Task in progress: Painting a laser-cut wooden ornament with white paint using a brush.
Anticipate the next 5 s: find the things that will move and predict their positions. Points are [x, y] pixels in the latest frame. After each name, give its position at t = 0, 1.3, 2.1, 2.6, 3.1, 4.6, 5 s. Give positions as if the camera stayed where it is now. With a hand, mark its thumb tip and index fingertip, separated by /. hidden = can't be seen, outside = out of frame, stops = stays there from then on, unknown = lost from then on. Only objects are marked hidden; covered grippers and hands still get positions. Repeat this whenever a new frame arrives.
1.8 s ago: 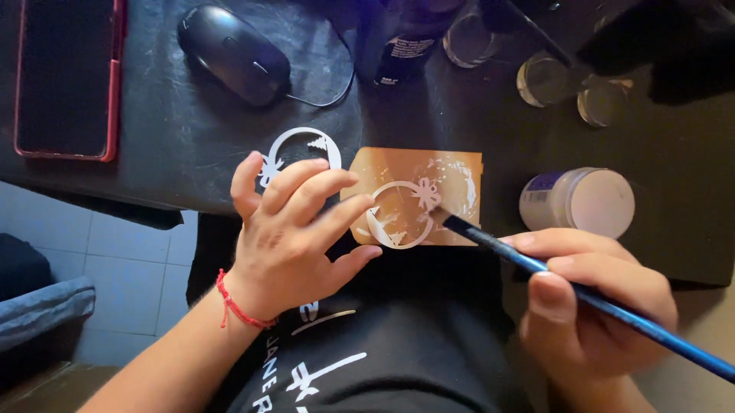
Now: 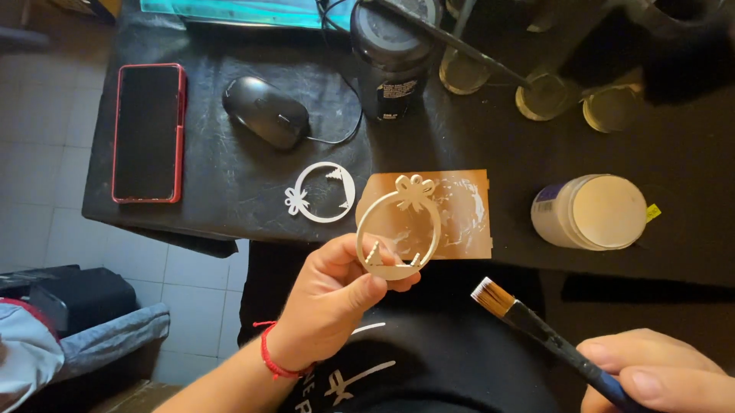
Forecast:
blue-handled flat paintbrush: [580, 364] [593, 334] [581, 357] [718, 313] outside [650, 322] [649, 325]
white ring ornament with bow: [399, 231] [411, 269] [411, 270] [418, 271] [411, 270] [440, 281] [441, 282]
left hand: [383, 283]/[390, 266] [418, 320]/[418, 301] [416, 320]/[420, 298] [420, 320]/[421, 300] [415, 319]/[417, 301] [446, 330]/[447, 314] [448, 331]/[447, 316]
right hand: outside/[618, 365] [646, 356]/[643, 334] [639, 386]/[627, 367] unknown

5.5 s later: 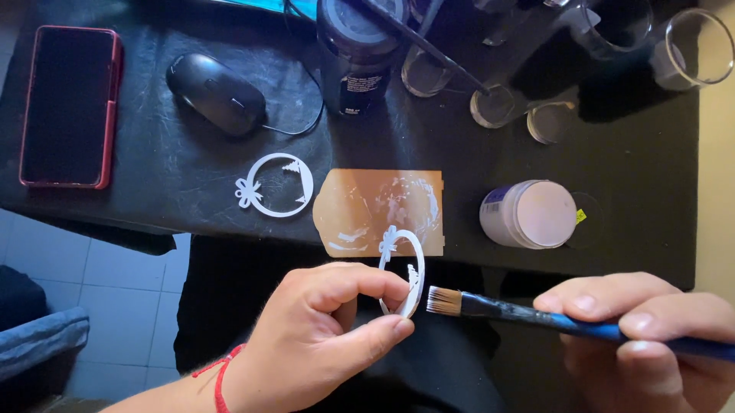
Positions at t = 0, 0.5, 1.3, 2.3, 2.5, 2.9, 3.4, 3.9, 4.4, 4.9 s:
blue-handled flat paintbrush: [583, 328] [579, 350] [579, 350] [614, 295] [591, 342] [562, 305] [567, 303] [558, 315] [554, 343] [556, 366]
white ring ornament with bow: [402, 274] [403, 277] [405, 278] [413, 273] [397, 272] [396, 279] [390, 273] [386, 271] stops
left hand: [407, 325]/[408, 305] [412, 323]/[412, 310] [410, 323]/[412, 310] [403, 322]/[410, 295] [397, 306]/[402, 287] [391, 286]/[406, 288] [392, 284]/[403, 283] [391, 286]/[397, 284] [384, 275]/[396, 271] [384, 274]/[396, 272]
right hand: [643, 347]/[632, 328] [633, 362]/[631, 362] [636, 368]/[635, 364] [695, 318]/[676, 297] [681, 370]/[677, 357] [621, 324]/[622, 302] [624, 319]/[629, 293] [612, 331]/[615, 302] [594, 362]/[602, 346] [615, 389]/[622, 378]

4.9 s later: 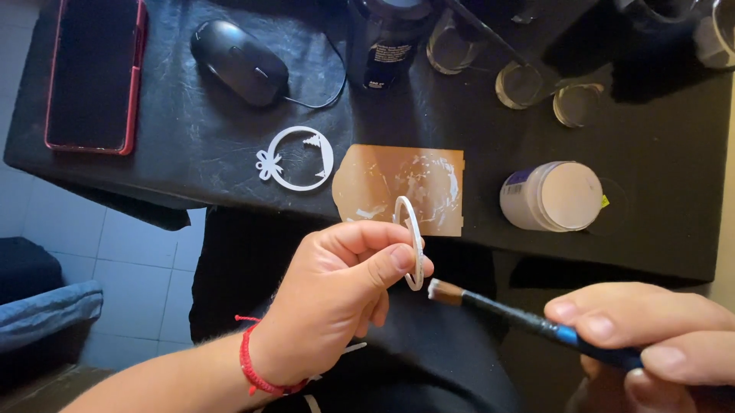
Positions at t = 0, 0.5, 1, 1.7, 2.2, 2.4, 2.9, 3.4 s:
blue-handled flat paintbrush: [586, 344] [579, 348] [592, 340] [589, 340] [598, 300] [589, 295] [624, 311] [595, 374]
white ring ornament with bow: [409, 243] [413, 250] [413, 251] [413, 252] [414, 259] [414, 260] [411, 282] [401, 320]
left hand: [410, 249]/[420, 249] [413, 255]/[423, 255] [414, 258]/[427, 257] [416, 261]/[425, 259] [418, 268]/[427, 268] [421, 270]/[429, 272] [419, 293]/[427, 294] [408, 331]/[420, 328]
right hand: [648, 368]/[657, 357] [644, 383]/[645, 360] [672, 398]/[684, 370] [670, 387]/[683, 365] [669, 339]/[683, 315] [658, 313]/[661, 284] [730, 333]/[731, 313] [657, 402]/[668, 374]

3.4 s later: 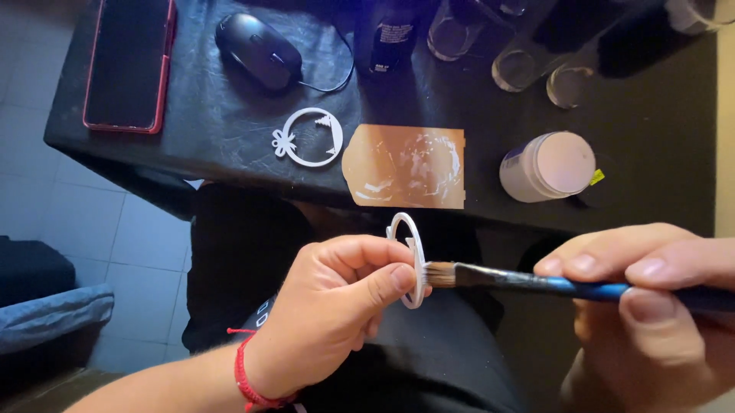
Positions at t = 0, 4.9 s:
blue-handled flat paintbrush: [586, 289] [631, 348]
white ring ornament with bow: [407, 259] [438, 167]
left hand: [413, 267]/[425, 269] [412, 179]/[412, 187]
right hand: [641, 304]/[650, 278] [658, 354]/[689, 383]

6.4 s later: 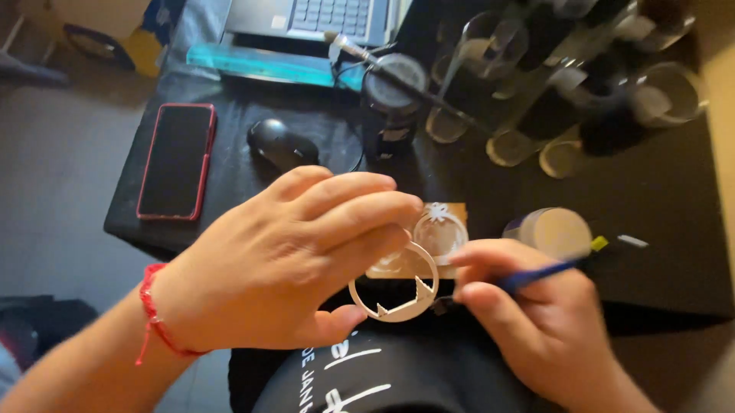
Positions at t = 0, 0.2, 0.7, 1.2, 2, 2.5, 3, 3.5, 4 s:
blue-handled flat paintbrush: [523, 279] [525, 268] [559, 276] [564, 288] outside [709, 232] [707, 231] [681, 287] [593, 267]
white ring ornament with bow: [394, 279] [411, 295] [439, 261] [440, 268] [374, 259] [376, 247] [377, 249] [404, 251] [407, 256]
left hand: [361, 307]/[399, 241] [368, 309]/[448, 248] [404, 318]/[390, 208] [419, 314]/[422, 296] [366, 279]/[366, 265] [366, 274]/[367, 261] [367, 275]/[368, 264] [386, 273]/[390, 273] [388, 282]/[389, 281]
right hand: [475, 285]/[456, 266] [452, 274]/[445, 282] [482, 266]/[475, 279] [480, 277]/[476, 288] [693, 259]/[729, 245] [612, 232]/[628, 220] [616, 231]/[633, 220] [728, 319]/[723, 279] [639, 276]/[659, 252]

